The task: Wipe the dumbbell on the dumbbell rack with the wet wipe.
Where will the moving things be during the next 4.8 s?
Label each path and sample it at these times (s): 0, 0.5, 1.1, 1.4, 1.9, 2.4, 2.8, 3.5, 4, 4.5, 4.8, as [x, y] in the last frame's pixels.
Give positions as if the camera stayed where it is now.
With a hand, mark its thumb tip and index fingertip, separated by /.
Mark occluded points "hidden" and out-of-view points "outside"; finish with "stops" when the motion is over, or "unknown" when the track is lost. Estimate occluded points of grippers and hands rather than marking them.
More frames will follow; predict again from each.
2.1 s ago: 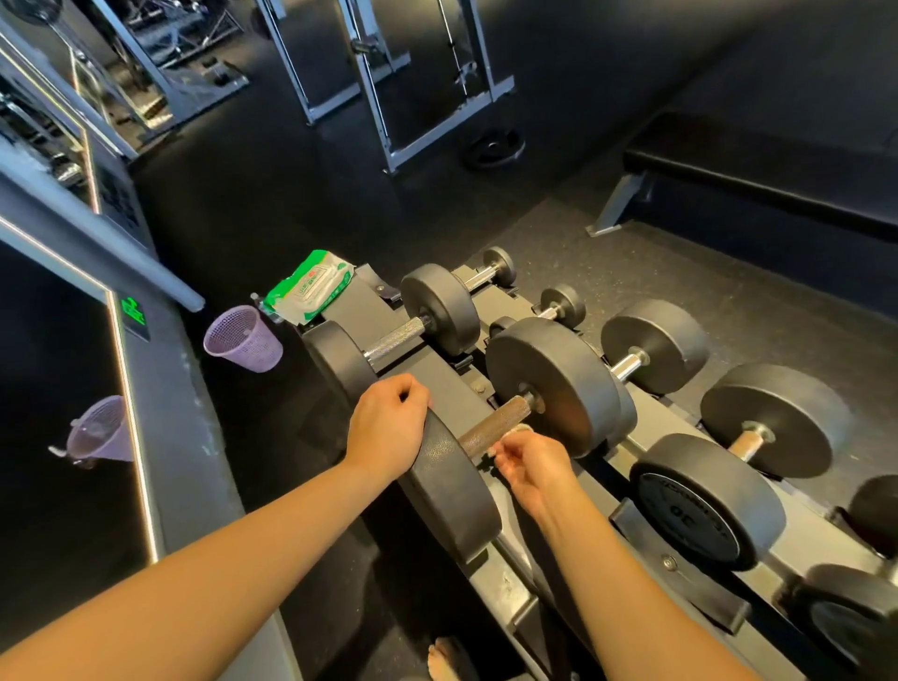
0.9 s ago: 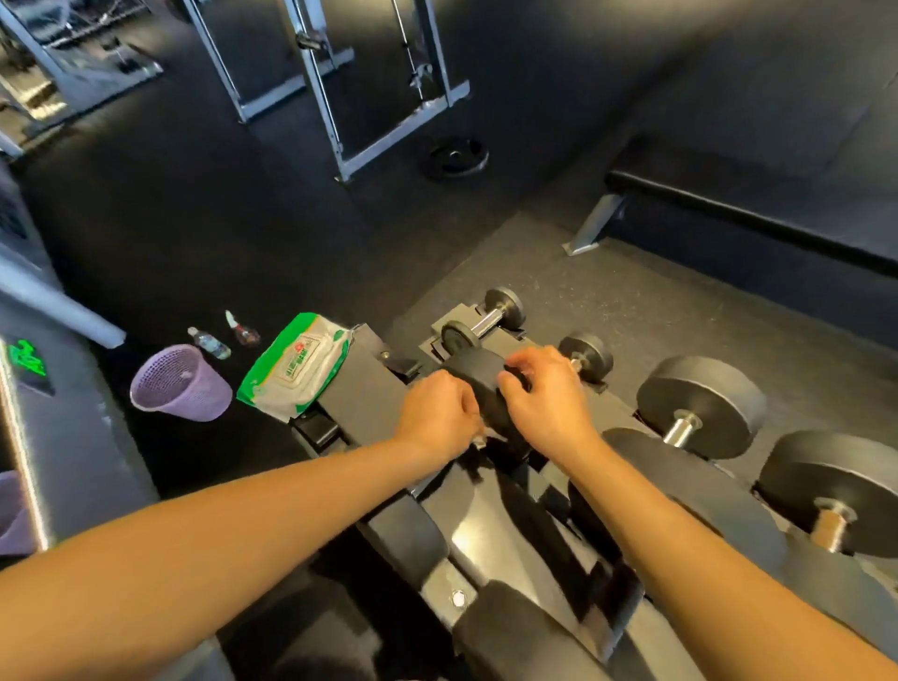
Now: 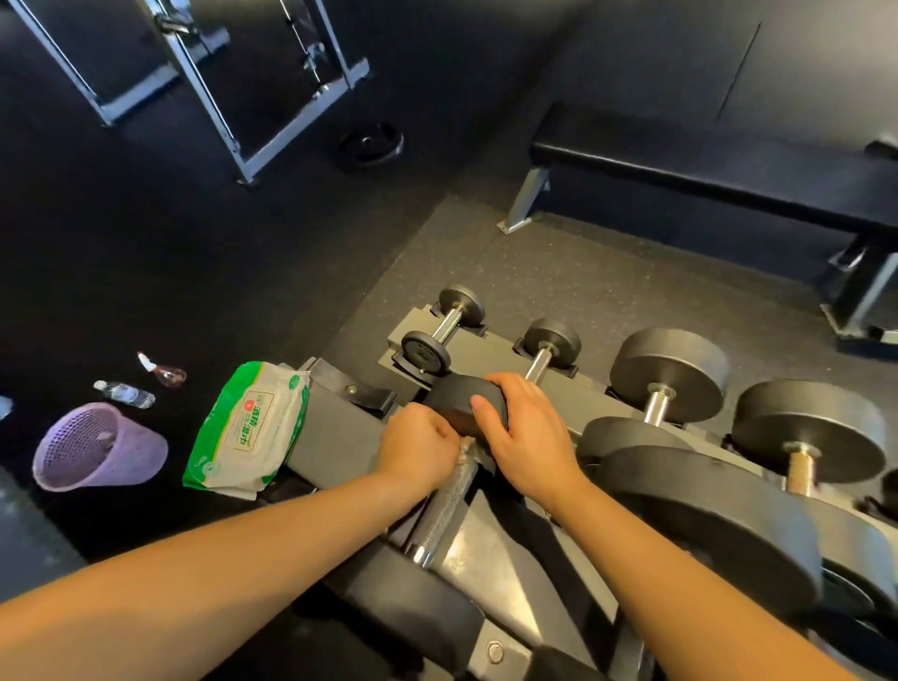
crumpled white wet wipe: [467, 447] [456, 451] [468, 455] [484, 471] [462, 450] [466, 455] [465, 461] [458, 469] [440, 476] [452, 488] [421, 520]
left hand: [438, 441]/[447, 462] [456, 465]/[457, 465] [462, 445]/[467, 452] [483, 457]/[481, 457] [452, 452]/[457, 452] [465, 459]/[447, 478] [467, 462]/[442, 476] [450, 476]/[431, 489] [447, 453]/[452, 462] [465, 465]/[459, 475] [411, 527]/[400, 537]
right hand: [475, 395]/[480, 386] [478, 395]/[482, 386] [480, 394]/[485, 387] [524, 416]/[523, 415] [454, 456]/[445, 479] [477, 454]/[459, 484] [473, 464]/[460, 497] [470, 464]/[479, 498] [451, 450]/[460, 486] [439, 386]/[457, 357] [434, 399]/[453, 372]

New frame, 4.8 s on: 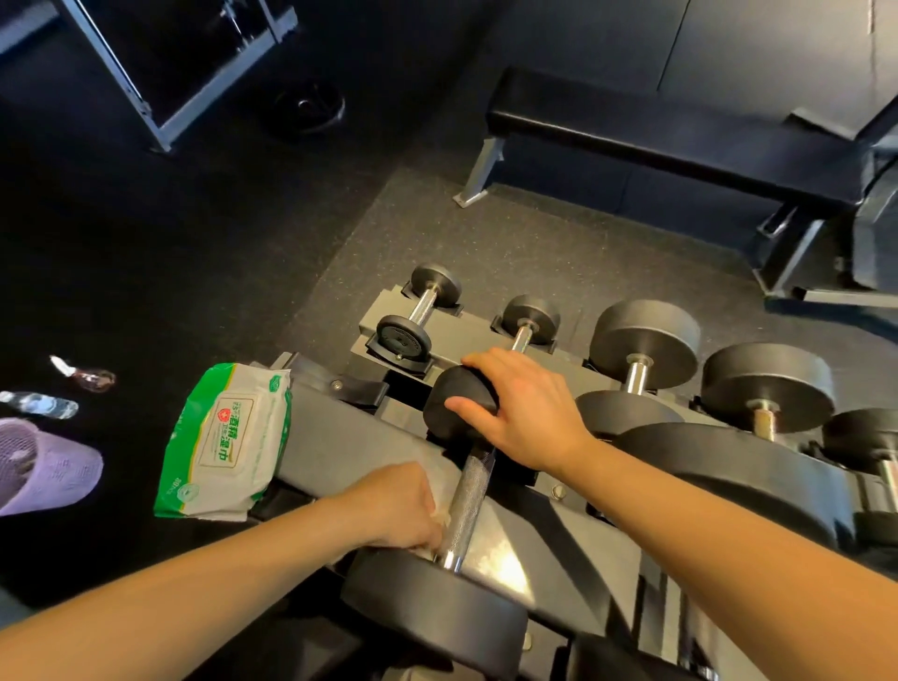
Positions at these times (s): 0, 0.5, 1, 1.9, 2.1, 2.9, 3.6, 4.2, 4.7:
crumpled white wet wipe: [441, 522] [460, 478] [458, 464] [497, 471] [492, 457] [478, 555] [468, 556] [459, 557] [461, 549]
left hand: [430, 531]/[421, 543] [470, 475]/[473, 477] [457, 459]/[464, 460] [474, 485]/[493, 487] [418, 500]/[429, 493] [411, 528]/[424, 554] [379, 540]/[415, 523] [373, 534]/[405, 522] [371, 532]/[410, 525]
right hand: [450, 394]/[461, 362] [452, 394]/[463, 363] [452, 395]/[463, 363] [500, 484]/[498, 498] [500, 476]/[491, 493] [490, 545]/[495, 573] [415, 529]/[401, 522] [475, 557]/[462, 560] [470, 576]/[442, 568]

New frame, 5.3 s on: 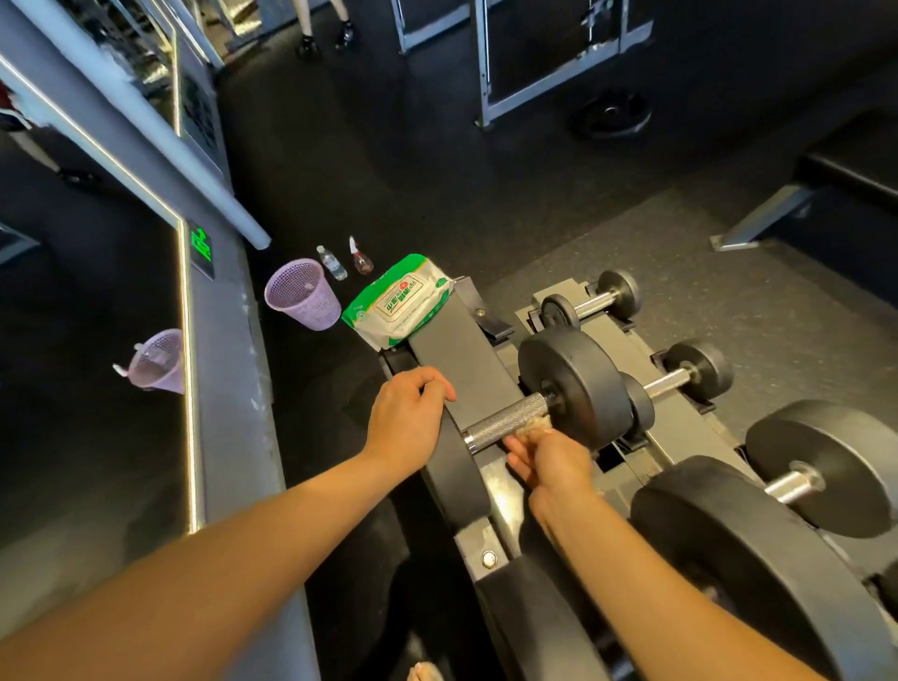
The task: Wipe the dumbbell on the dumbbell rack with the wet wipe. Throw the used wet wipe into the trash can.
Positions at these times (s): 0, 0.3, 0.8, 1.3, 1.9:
crumpled white wet wipe: [533, 427] [520, 435] [486, 388] [241, 265] [157, 212]
left hand: [431, 380]/[453, 399] [431, 381]/[455, 400] [444, 378]/[460, 386] [237, 270]/[236, 261] [149, 211]/[150, 210]
right hand: [526, 439]/[516, 430] [512, 440]/[508, 434] [486, 391]/[480, 406] [245, 268]/[245, 276] [159, 207]/[167, 212]

